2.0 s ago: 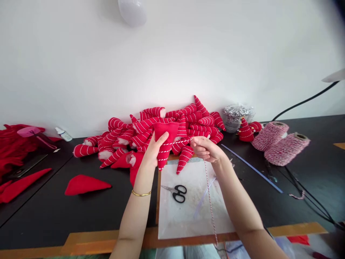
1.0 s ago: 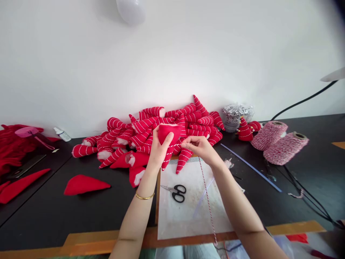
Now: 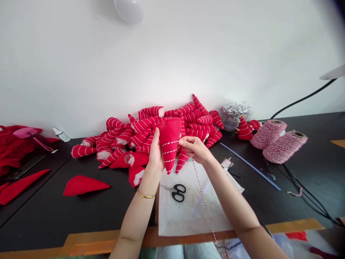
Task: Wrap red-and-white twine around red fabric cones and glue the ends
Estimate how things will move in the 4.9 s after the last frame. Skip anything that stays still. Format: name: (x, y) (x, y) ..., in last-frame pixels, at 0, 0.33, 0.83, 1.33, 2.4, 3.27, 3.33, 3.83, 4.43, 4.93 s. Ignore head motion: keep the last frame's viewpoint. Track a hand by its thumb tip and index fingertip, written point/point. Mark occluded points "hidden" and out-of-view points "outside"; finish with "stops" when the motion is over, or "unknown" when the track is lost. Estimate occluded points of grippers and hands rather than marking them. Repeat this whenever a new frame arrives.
stuffed red fabric cone: (169, 144) (171, 145) (174, 141) (170, 146) (178, 140) (172, 148) (172, 148) (174, 149) (173, 146) (171, 147)
left hand: (159, 127)/(174, 127) (164, 127)/(177, 129) (179, 135)/(171, 127) (173, 133)/(171, 129) (169, 130)/(172, 127) (167, 130)/(174, 131) (168, 130)/(174, 130) (168, 129)/(179, 129) (175, 135)/(168, 126) (171, 132)/(171, 126)
right hand: (179, 141)/(179, 145) (178, 141)/(179, 145) (174, 146)/(178, 150) (184, 143)/(187, 147) (179, 139)/(182, 142) (182, 139)/(186, 145) (182, 139)/(186, 145) (181, 139)/(184, 144) (175, 143)/(180, 147) (182, 141)/(183, 141)

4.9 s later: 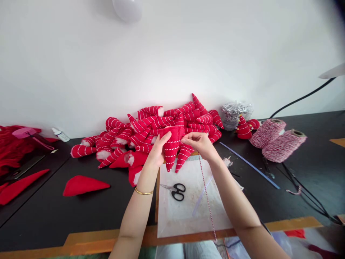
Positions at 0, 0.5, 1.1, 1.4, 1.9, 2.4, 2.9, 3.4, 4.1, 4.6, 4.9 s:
red-and-white twine strand: (206, 194) (207, 194) (205, 194) (205, 193) (205, 194) (207, 193) (209, 194) (209, 193) (210, 192) (209, 185) (211, 187)
left hand: (171, 132)/(171, 126) (171, 132)/(171, 126) (168, 132)/(177, 131) (167, 128)/(179, 130) (182, 141)/(178, 132) (178, 138)/(183, 138) (182, 139)/(176, 128) (174, 138)/(181, 138) (178, 137)/(173, 126) (171, 134)/(176, 131) (170, 134)/(178, 136)
right hand: (181, 141)/(182, 141) (183, 138)/(184, 140) (182, 138)/(182, 141) (184, 133)/(186, 138) (184, 136)/(183, 136) (186, 134)/(186, 135) (186, 136)/(184, 131) (187, 135)/(185, 132) (187, 135)/(186, 130) (190, 132)/(186, 127) (188, 134)/(188, 136)

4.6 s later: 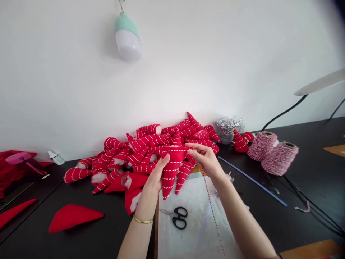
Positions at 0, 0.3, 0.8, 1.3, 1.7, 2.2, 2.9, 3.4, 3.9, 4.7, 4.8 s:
stuffed red fabric cone: (171, 168) (171, 169) (179, 172) (182, 173) (179, 171) (179, 172) (188, 171) (171, 184) (17, 252) (164, 252) (166, 254)
red-and-white twine strand: (212, 209) (214, 211) (214, 217) (213, 217) (214, 214) (215, 214) (215, 219) (209, 226) outside outside outside
black-handled scissors: (176, 216) (176, 216) (176, 216) (176, 216) (176, 216) (176, 216) (176, 216) (176, 216) (176, 216) (189, 214) (191, 213)
left hand: (170, 153)/(174, 149) (168, 153)/(176, 154) (173, 156)/(175, 152) (175, 156)/(174, 162) (170, 155)/(168, 162) (170, 154)/(170, 159) (177, 162)/(175, 163) (159, 172)/(156, 175) outside outside/(139, 248) (139, 258)/(140, 246)
right hand: (187, 151)/(184, 146) (186, 153)/(187, 155) (180, 161)/(180, 162) (181, 158)/(180, 156) (185, 156)/(183, 152) (184, 157)/(183, 157) (184, 154)/(184, 155) (179, 155)/(176, 153) outside (183, 222)/(187, 222) (186, 214)/(190, 217)

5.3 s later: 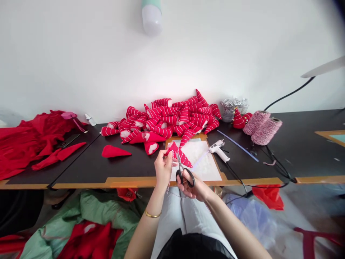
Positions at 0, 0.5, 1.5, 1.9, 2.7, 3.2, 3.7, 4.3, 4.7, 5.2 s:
stuffed red fabric cone: (178, 155) (178, 156) (178, 156) (176, 154) (175, 161) (181, 161) (184, 162) stops
red-and-white twine strand: (169, 189) (171, 189) (172, 189) (172, 190) (178, 177) stops
black-handled scissors: (183, 172) (182, 170) (182, 169) (181, 167) (191, 154) hidden hidden hidden hidden hidden
left hand: (174, 151)/(170, 153) (173, 153)/(171, 155) (173, 153)/(171, 156) (173, 155)/(171, 158) (170, 154)/(169, 158) (177, 153)/(176, 156) (182, 153)/(181, 153) (184, 154)/(183, 153) stops
right hand: (183, 170)/(178, 184) (182, 166)/(178, 179) (181, 166)/(177, 178) (181, 162)/(177, 175) (184, 156)/(188, 162) (185, 154)/(181, 150) (184, 151)/(181, 151) (186, 151)/(184, 153) (186, 152)/(184, 155) (188, 153)/(184, 155)

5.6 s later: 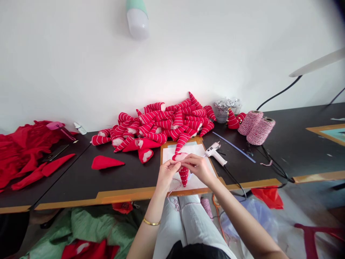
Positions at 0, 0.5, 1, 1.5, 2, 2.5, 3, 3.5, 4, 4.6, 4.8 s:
white hot glue gun: (215, 152) (215, 152) (215, 152) (215, 152) (216, 151) (209, 166) (201, 167) (201, 167) (204, 168) (201, 168) (201, 166)
right hand: (182, 164)/(179, 165) (184, 162)/(181, 165) (183, 163)/(183, 164) (200, 150)/(202, 149) (219, 157)/(218, 153) (204, 172)/(204, 184) (195, 173)/(197, 185) (195, 172)/(200, 189) stops

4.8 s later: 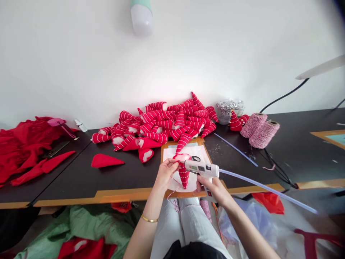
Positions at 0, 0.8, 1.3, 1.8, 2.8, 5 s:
white hot glue gun: (204, 170) (198, 159) (201, 158) (204, 160) (203, 179) (221, 182)
left hand: (180, 164)/(176, 163) (183, 163)/(181, 162) (183, 164)/(185, 163) (182, 160)/(181, 166) (182, 159)/(181, 164) (160, 160)/(160, 160)
right hand: (196, 176)/(201, 191) (186, 163)/(188, 162) (188, 162)/(191, 161) (192, 162)/(193, 162) (192, 180)/(194, 183) (210, 182)/(210, 187)

